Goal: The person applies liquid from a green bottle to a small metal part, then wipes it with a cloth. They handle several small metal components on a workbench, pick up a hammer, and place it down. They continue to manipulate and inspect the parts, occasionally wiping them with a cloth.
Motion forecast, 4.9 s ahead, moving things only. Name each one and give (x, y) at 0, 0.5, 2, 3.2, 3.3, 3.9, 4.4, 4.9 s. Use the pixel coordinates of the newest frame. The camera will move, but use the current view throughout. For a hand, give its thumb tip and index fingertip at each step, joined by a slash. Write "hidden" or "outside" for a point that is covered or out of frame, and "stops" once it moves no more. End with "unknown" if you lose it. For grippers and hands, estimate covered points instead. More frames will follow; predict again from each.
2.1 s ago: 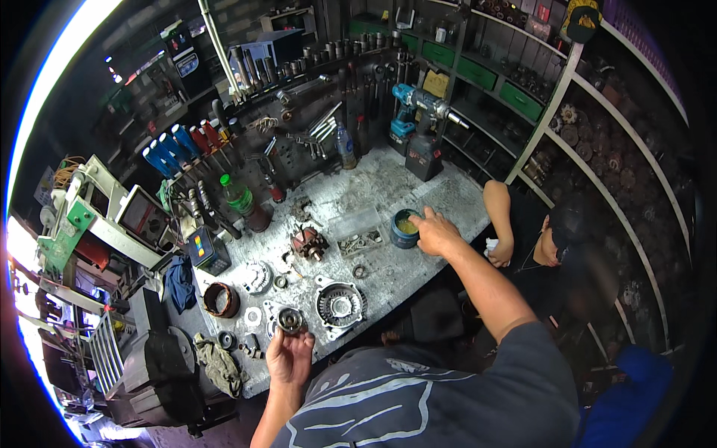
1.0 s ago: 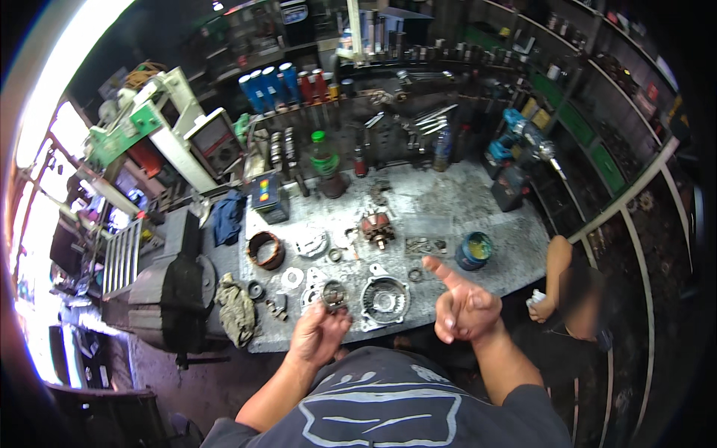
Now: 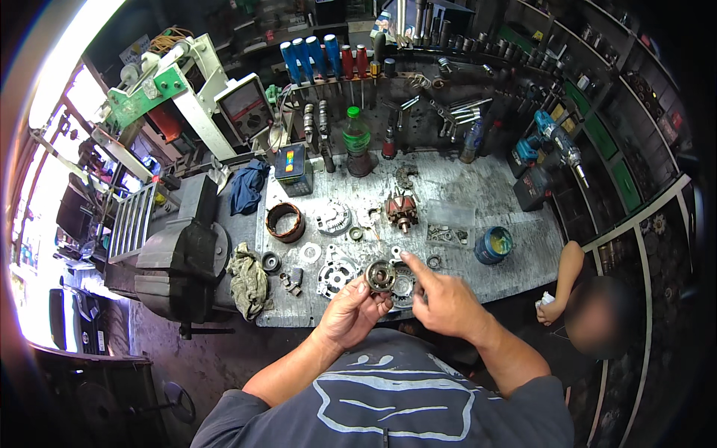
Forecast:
round metal ball bearing: (381, 276) (381, 280) (392, 276) (246, 328) (227, 333) (210, 330) (234, 286) (292, 304)
dirty beige rag: (248, 281) (248, 281) (248, 281) (248, 281) (248, 281) (208, 251) (231, 249) (231, 249)
left hand: (362, 285)/(380, 274) (361, 288)/(382, 275) (373, 281)/(389, 275) (235, 337)/(244, 327) (218, 341)/(226, 333) (199, 336)/(207, 329) (218, 286)/(232, 283) (274, 305)/(289, 299)
right hand: (419, 297)/(404, 253) (416, 294)/(395, 268) (410, 307)/(406, 272) (288, 319)/(262, 294) (266, 312)/(243, 292) (214, 257)/(214, 247) (389, 265)/(391, 250) (437, 274)/(445, 250)

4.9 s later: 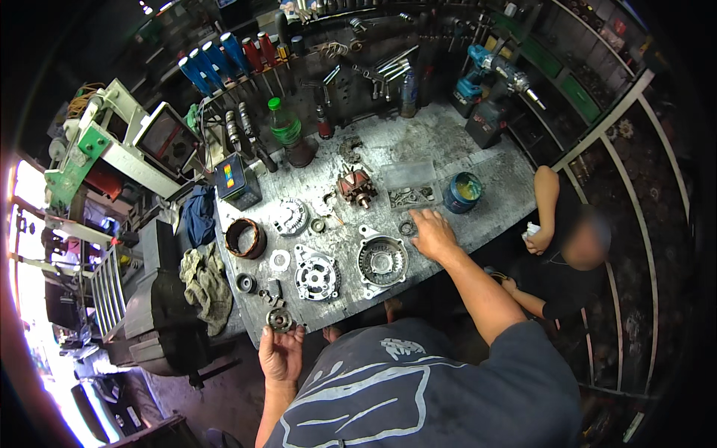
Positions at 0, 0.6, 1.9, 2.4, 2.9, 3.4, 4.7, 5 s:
round metal ball bearing: (279, 320) (324, 314) (371, 270) (273, 282) (216, 286) (276, 291) (320, 299) (299, 304)
small dark bearing seal ring: (407, 227) (404, 197) (357, 226) (325, 234) (288, 261) (272, 292) (316, 302) (294, 309)
left hand: (263, 328)/(275, 317) (309, 321)/(319, 307) (382, 284)/(367, 275) (244, 285)/(253, 281) (209, 284)/(218, 278) (258, 295)/(273, 284) (314, 307)/(315, 293) (299, 316)/(295, 300)
right hand: (414, 238)/(414, 213) (398, 212)/(395, 185) (368, 239)/(349, 218) (331, 247)/(322, 225) (291, 274)/(285, 249) (281, 307)/(268, 280) (326, 308)/(326, 306) (309, 313)/(299, 311)

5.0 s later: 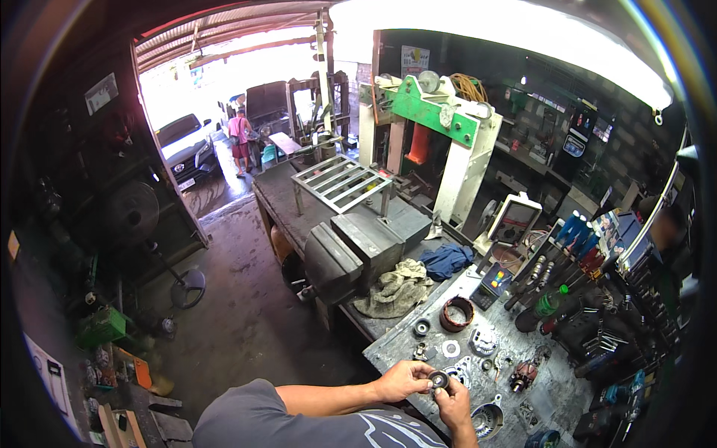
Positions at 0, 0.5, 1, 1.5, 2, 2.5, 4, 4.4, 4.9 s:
round metal ball bearing: (439, 381) (438, 393) (446, 398) (442, 387) (457, 409) hidden hidden hidden hidden
small dark bearing seal ring: (439, 380) (439, 392) (446, 398) (442, 387) hidden hidden hidden hidden hidden
dirty beige rag: (395, 290) (395, 290) (395, 290) (395, 290) (405, 285) (413, 350) (473, 379) (455, 375) (458, 373)
left hand: (431, 384)/(439, 376) (435, 390)/(435, 390) (436, 398)/(442, 395) (436, 384)/(436, 383) (385, 290)/(387, 284) (433, 368)/(450, 337) (472, 376)/(484, 358) (465, 367)/(476, 355) (468, 373)/(474, 362)
right hand: (437, 391)/(432, 383) (442, 397)/(441, 399) (453, 398)/(451, 398) (452, 397)/(445, 392) (464, 416)/(459, 414) (443, 362)/(430, 353) (472, 380)/(472, 367) (456, 378)/(461, 364) (460, 376)/(467, 363)

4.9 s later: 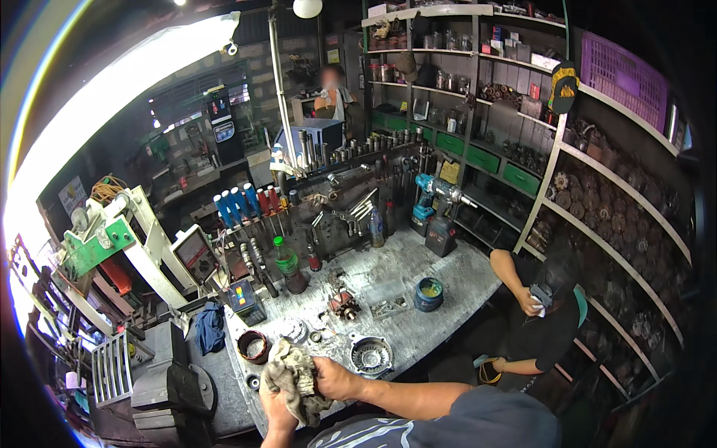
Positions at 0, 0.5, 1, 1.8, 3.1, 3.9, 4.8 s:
dirty beige rag: (294, 380) (301, 393) (311, 379) (309, 382) (288, 378) (299, 380) (310, 370)
left hand: (294, 373)/(287, 363) (291, 378)/(295, 372) (305, 378)/(302, 364) (301, 387)/(296, 371) (289, 367)/(287, 358) (287, 373)/(290, 367) (310, 376)/(308, 366)
right hand: (296, 380)/(286, 369) (304, 387)/(296, 379) (310, 377)/(300, 368) (304, 378)/(297, 371) (301, 382)/(290, 374) (305, 380)/(292, 368) (313, 372)/(304, 364)

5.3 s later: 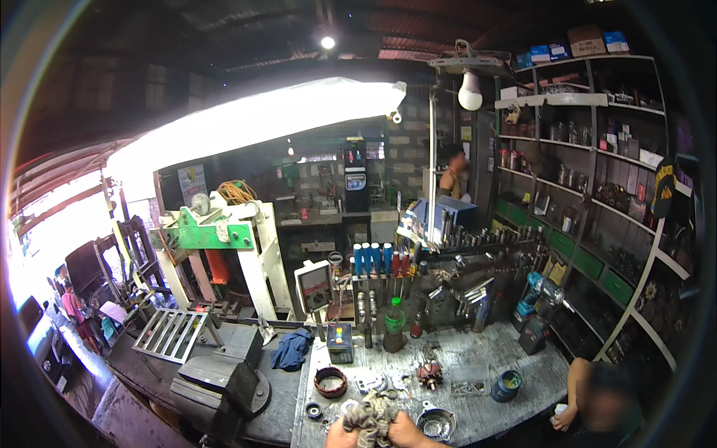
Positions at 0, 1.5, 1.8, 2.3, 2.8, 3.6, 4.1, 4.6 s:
dirty beige rag: (371, 418) (386, 402) (379, 396) (379, 403) (367, 412) (357, 414) (345, 427) (245, 388)
left hand: (371, 426)/(368, 411) (388, 410)/(384, 393) (381, 402)/(377, 389) (371, 402)/(373, 392) (359, 407)/(373, 400) (347, 412)/(360, 403) (335, 410)/(340, 408) (210, 357)/(210, 347)
right hand: (376, 425)/(370, 423) (385, 398)/(381, 388) (371, 406)/(379, 388) (394, 399)/(382, 391) (381, 411)/(368, 397) (370, 410)/(365, 407) (355, 423)/(352, 429) (428, 410)/(429, 410)

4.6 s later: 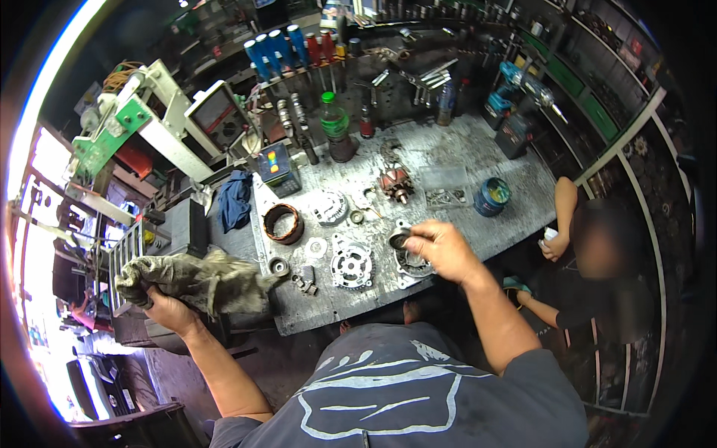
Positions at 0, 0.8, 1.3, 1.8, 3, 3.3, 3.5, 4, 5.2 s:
round metal ball bearing: (401, 241) (411, 249) (416, 253) hidden hidden (421, 256) (421, 256) (421, 256) hidden
dirty beige rag: (199, 284) (243, 265) stops
claw hammer with blue grip: hidden hidden hidden hidden (605, 39) (501, 139) (407, 181) (464, 267) (430, 258)
left hand: (148, 280)/(144, 267) (269, 289)/(259, 277) (378, 287)/(378, 265) (408, 269)/(408, 256) (448, 222)/(451, 188) (462, 219)/(453, 168) (428, 257)/(419, 244) (422, 279)/(396, 233) (426, 281)/(401, 229)
right hand: (406, 242)/(406, 240) (418, 248)/(418, 249) (417, 250)/(420, 238) (544, 63)/(557, 58) unknown

